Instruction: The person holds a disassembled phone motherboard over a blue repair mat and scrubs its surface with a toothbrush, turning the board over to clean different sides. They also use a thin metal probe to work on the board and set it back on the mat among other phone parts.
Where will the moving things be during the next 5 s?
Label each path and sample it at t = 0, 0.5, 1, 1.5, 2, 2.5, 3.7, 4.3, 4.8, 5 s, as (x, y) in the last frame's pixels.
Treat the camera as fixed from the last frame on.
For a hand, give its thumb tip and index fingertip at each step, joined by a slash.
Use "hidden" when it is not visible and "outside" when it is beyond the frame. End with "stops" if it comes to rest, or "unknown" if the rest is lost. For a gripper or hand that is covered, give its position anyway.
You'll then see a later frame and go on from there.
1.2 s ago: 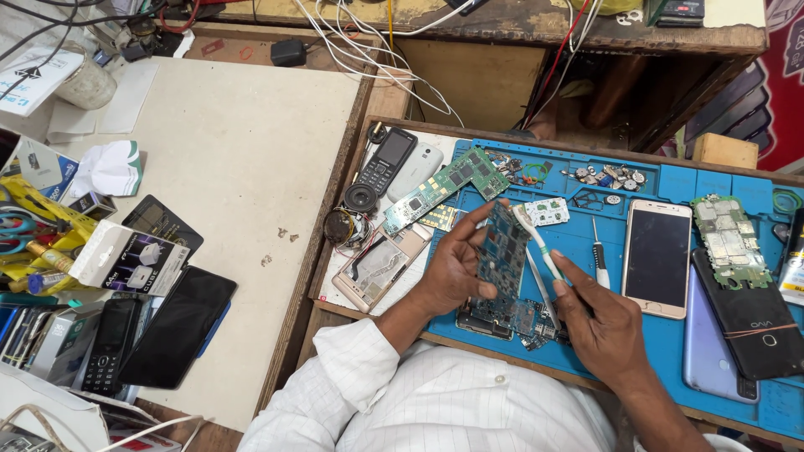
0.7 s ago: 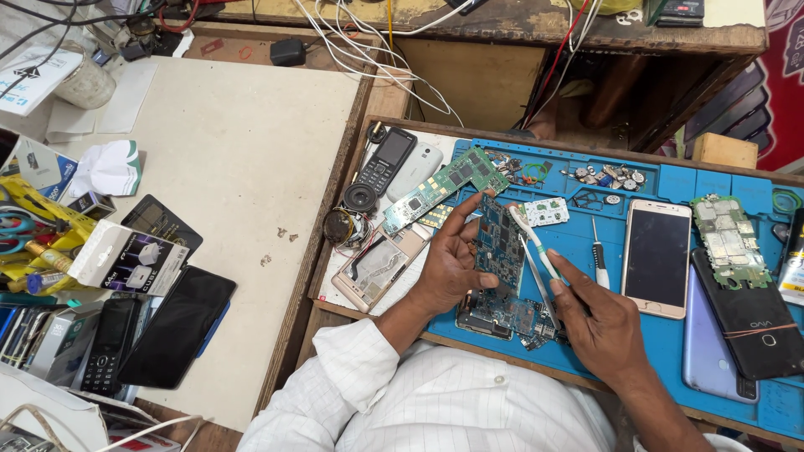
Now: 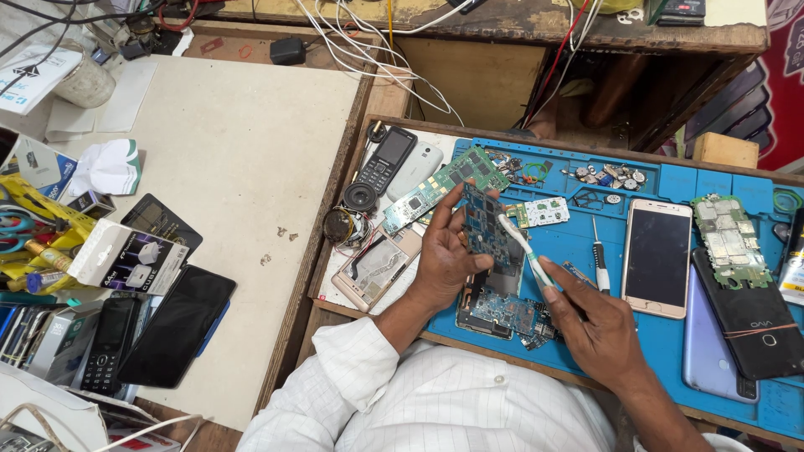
blue phone motherboard: (485, 226) (499, 241) (497, 234) (484, 225) (488, 234) (454, 216) (497, 259) (513, 278) (517, 273) (519, 266)
white and green toothbrush: (534, 261) (538, 257) (538, 255) (533, 259) (537, 259) (568, 241) (557, 293) stops
thin metal tweezers: (542, 287) (542, 287) (542, 287) (542, 287) (542, 287) (542, 287) (586, 306) (615, 326) (595, 320) (586, 319)
left hand: (493, 261)/(469, 181) (501, 283)/(483, 189) (502, 274)/(477, 187) (495, 259)/(464, 179) (473, 255)/(490, 195) (414, 220)/(464, 187) (450, 250)/(507, 217) (500, 260)/(529, 244) (515, 290)/(515, 245) (517, 304)/(508, 235)
right hand: (548, 297)/(545, 262) (551, 293)/(548, 258) (550, 292)/(548, 256) (548, 297)/(545, 261) (552, 293)/(551, 258) (587, 282)/(579, 252) (589, 312)/(579, 294) (572, 302)/(566, 288) (572, 298)/(563, 278) (561, 300)/(566, 283)

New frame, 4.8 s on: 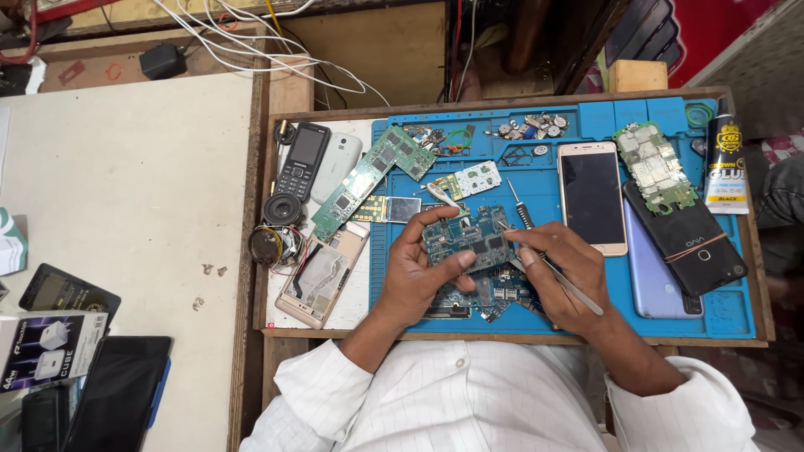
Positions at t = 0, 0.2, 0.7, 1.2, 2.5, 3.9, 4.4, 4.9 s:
blue phone motherboard: (467, 241) (467, 234) (456, 230) (457, 226) (450, 215) (462, 228) (466, 230) (480, 233)
thin metal tweezers: (551, 269) (542, 270) (518, 270) (530, 269) (552, 247) (535, 244) (552, 240) (562, 253)
left hand: (468, 259)/(460, 212) (474, 273)/(450, 204) (462, 264)/(444, 204) (459, 262)/(441, 203) (456, 252)/(427, 186) (465, 265)/(444, 199) (467, 272)/(447, 203) (473, 278)/(451, 201)
right hand: (527, 252)/(514, 234) (516, 256)/(516, 239) (498, 273)/(492, 246) (503, 262)/(500, 243) (549, 246)/(533, 221) (522, 241)/(514, 222) (537, 228)/(524, 212) (524, 237)/(511, 246)

